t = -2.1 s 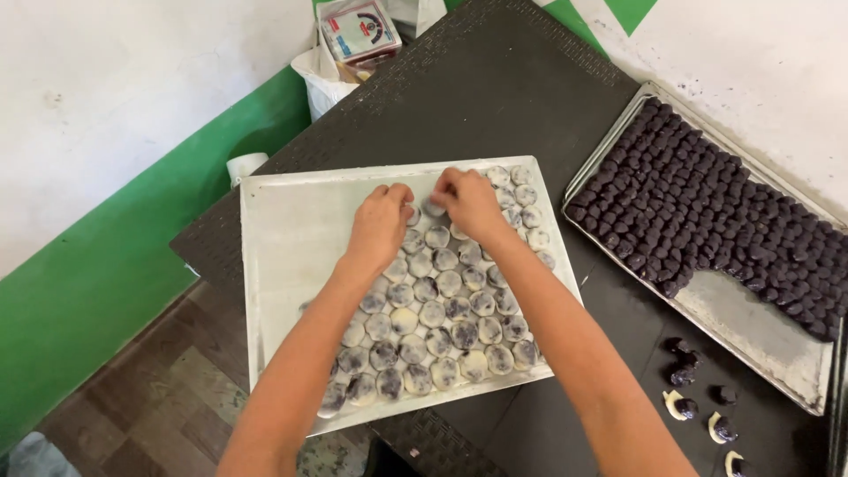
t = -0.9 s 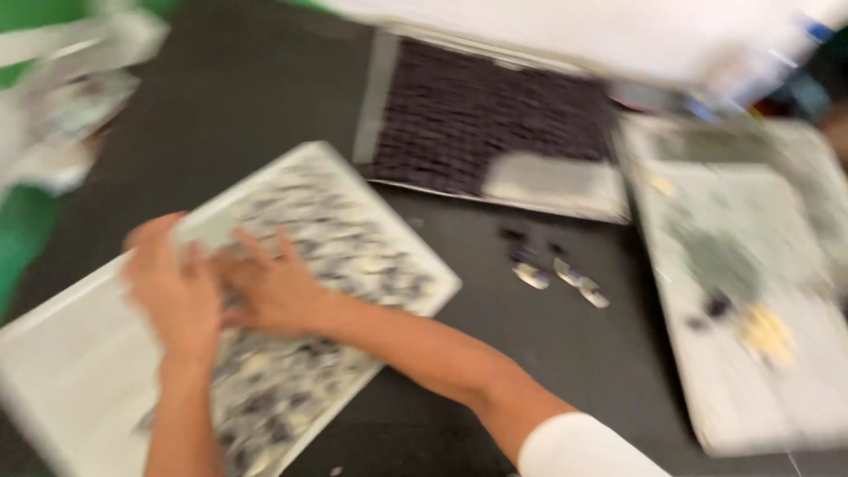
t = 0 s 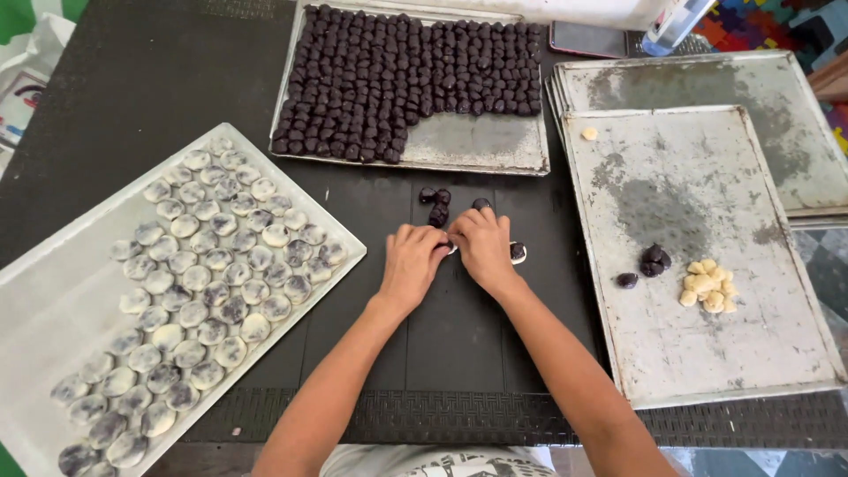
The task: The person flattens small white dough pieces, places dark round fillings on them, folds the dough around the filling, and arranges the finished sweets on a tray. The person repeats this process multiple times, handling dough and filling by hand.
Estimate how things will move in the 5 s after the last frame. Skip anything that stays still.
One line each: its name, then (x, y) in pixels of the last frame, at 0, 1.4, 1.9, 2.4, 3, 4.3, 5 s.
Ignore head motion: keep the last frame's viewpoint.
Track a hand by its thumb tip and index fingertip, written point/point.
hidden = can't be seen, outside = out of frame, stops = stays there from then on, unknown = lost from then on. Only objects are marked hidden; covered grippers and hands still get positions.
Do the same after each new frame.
dough round with dark filling: (448, 245) (453, 296) (446, 298) (446, 292) (450, 299) stops
dough round with dark filling: (489, 230) (489, 230) (489, 230) (489, 230) (490, 229) (507, 273) (507, 314)
left hand: (449, 251)/(445, 244) (456, 285)/(457, 288) (437, 304)/(438, 275) (437, 313)/(448, 292) (485, 234)/(487, 214) (518, 263)/(513, 261) (512, 313)/(520, 277)
right hand: (450, 239)/(452, 237) (455, 304)/(455, 296) (448, 312)/(461, 289) (445, 301)/(451, 298) (509, 215)/(504, 213) (511, 275)/(520, 265) (510, 323)/(516, 310)

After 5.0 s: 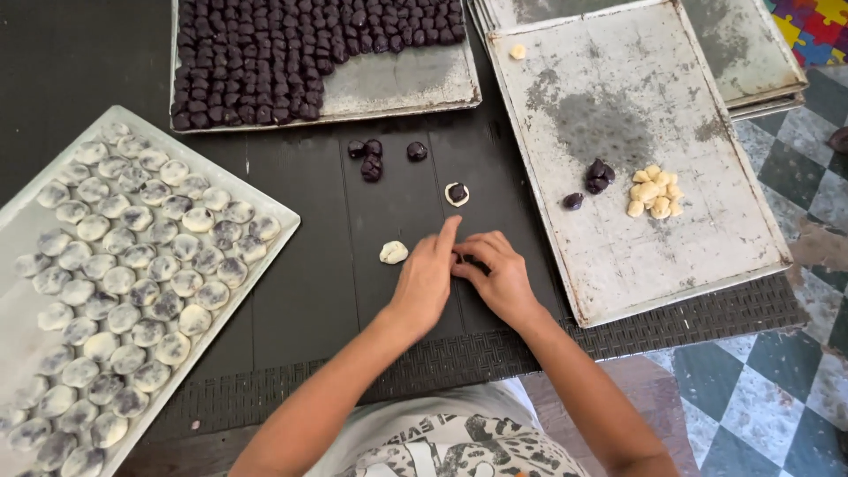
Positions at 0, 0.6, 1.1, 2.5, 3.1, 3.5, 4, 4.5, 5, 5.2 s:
dough round with dark filling: (394, 252) (394, 252) (394, 252) (394, 252) (394, 252) (394, 252) (394, 252) (397, 255) (134, 313) (14, 340)
dough round with dark filling: (457, 193) (457, 193) (457, 193) (346, 278) (307, 331) (310, 337) (229, 351) hidden hidden hidden
left hand: (453, 255)/(456, 216) (453, 274)/(450, 265) (429, 192)/(435, 179) (347, 280)/(350, 267) (292, 341)/(285, 309) (302, 353)/(303, 335) (241, 353)/(221, 331) (302, 342)/(300, 341) outside outside
right hand: (452, 265)/(456, 251) (455, 263)/(457, 262) (465, 179)/(466, 149) (346, 290)/(342, 284) (307, 339)/(314, 332) (311, 344)/(318, 338) (253, 333)/(233, 281) (383, 271)/(389, 255) outside outside

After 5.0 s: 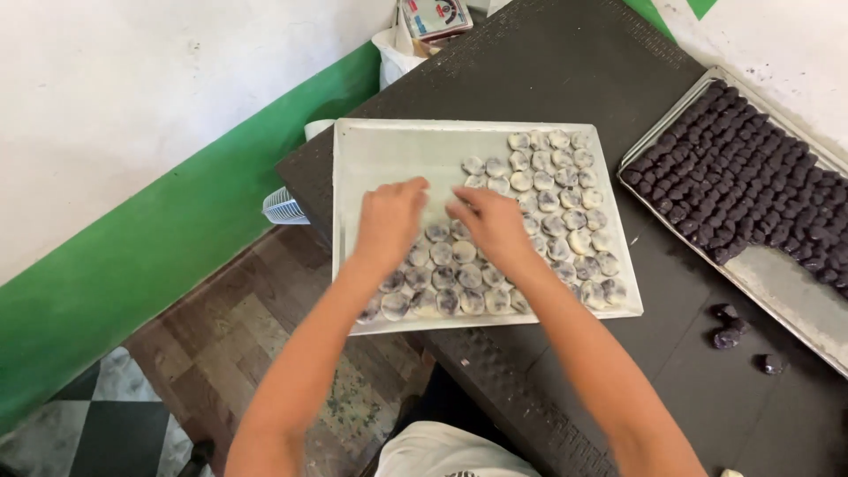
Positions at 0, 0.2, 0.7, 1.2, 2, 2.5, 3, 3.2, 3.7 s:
dough round with dark filling: (493, 248) (423, 190) (435, 208) (444, 208) (460, 208) hidden hidden hidden hidden
left hand: (421, 194)/(426, 187) (407, 190)/(407, 183) (415, 205)/(410, 198) (423, 218)/(424, 197) (416, 236)/(412, 225) (375, 208)/(380, 192) (553, 355)/(572, 345) (515, 343)/(528, 335) (350, 206)/(355, 191)
right hand: (449, 205)/(453, 195) (427, 187)/(424, 177) (428, 204)/(430, 197) (409, 244)/(427, 199) (413, 294)/(439, 239) (380, 281)/(410, 221) (727, 474)/(745, 453) (714, 467)/(737, 474) (382, 216)/(380, 197)

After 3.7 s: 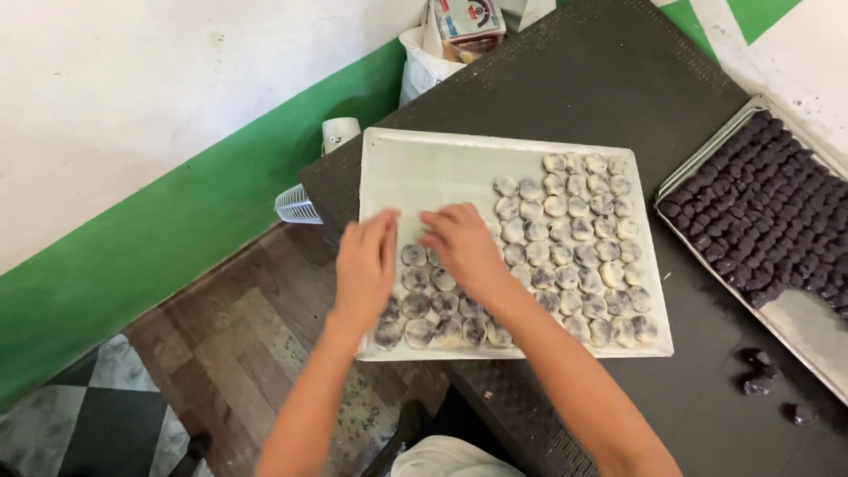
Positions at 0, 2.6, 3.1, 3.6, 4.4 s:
right hand: (421, 237)/(420, 218) outside outside outside outside

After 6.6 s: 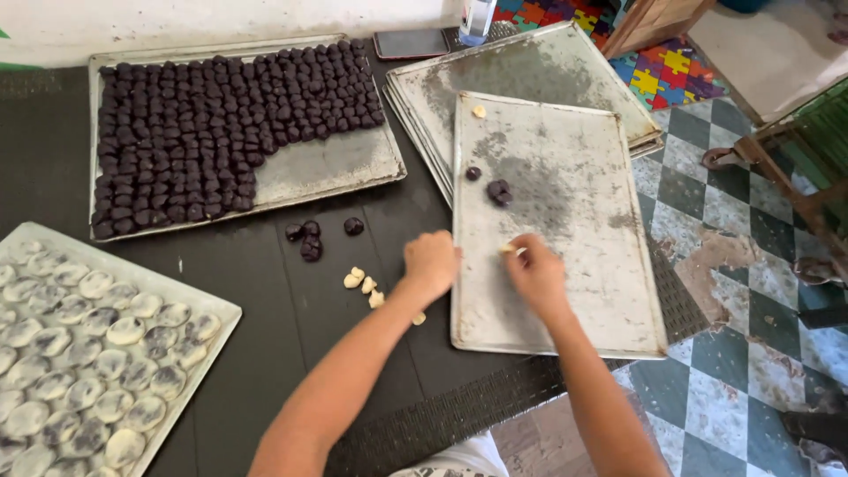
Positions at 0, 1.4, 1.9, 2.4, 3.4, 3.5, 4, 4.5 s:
worn metal baking tray: (551, 225) (575, 226) stops
small white dough piece: hidden (379, 272) (405, 253) (379, 252) (406, 253) stops
small white dough piece: hidden (367, 287) (363, 282) (360, 277) (380, 253) stops
small white dough piece: hidden (407, 284) (407, 284) (407, 284) (429, 268) (431, 267) (418, 223) (440, 273)
small white dough piece: hidden hidden hidden hidden (364, 291) (372, 276) (398, 285) (398, 285)
left hand: (458, 249)/(446, 253) (359, 271)/(360, 264) (380, 246)/(382, 250) (356, 283)/(356, 276) (365, 298)/(358, 291) (373, 279)/(369, 258) (403, 278)/(409, 262) (375, 278)/(385, 274)
right hand: (511, 253)/(512, 248) (388, 274)/(387, 263) (402, 232)/(408, 236) (373, 201)/(362, 181) (408, 276)/(409, 272) (427, 262)/(434, 262) (427, 213)/(427, 212) (448, 269)/(436, 267)

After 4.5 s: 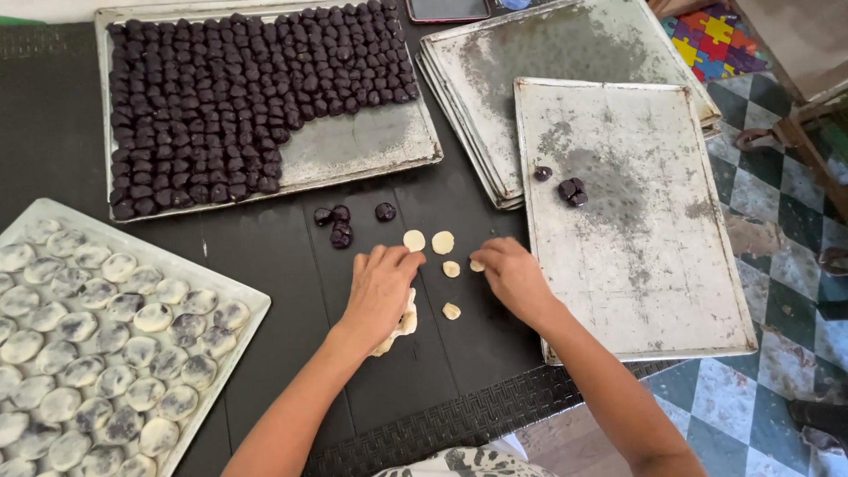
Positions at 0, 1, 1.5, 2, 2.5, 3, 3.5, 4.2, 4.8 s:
clump of white dough pieces: (403, 323) (403, 323) (403, 352) (397, 376) (393, 375) (393, 375) (396, 381) (391, 393) (391, 393)
small white dough piece: hidden (350, 304) (315, 303) (315, 303) (347, 305) (376, 307) (381, 302) stops
small white dough piece: hidden hidden hidden hidden hidden hidden hidden (372, 341) (336, 339)
left hand: (412, 271)/(422, 266) (348, 299)/(356, 294) (409, 374)/(385, 385) (397, 337)/(395, 339) (334, 303)/(329, 290) (383, 318)/(368, 288) (385, 389)/(377, 386) (370, 354)/(380, 329) (340, 344)/(340, 316)
right hand: (487, 262)/(474, 259) (409, 286)/(416, 285) (435, 298)/(439, 299) (401, 228)/(393, 213) (434, 269)/(429, 255) (348, 267)/(352, 235) (391, 355)/(403, 341) (418, 345)/(414, 345) (404, 283)/(394, 264)

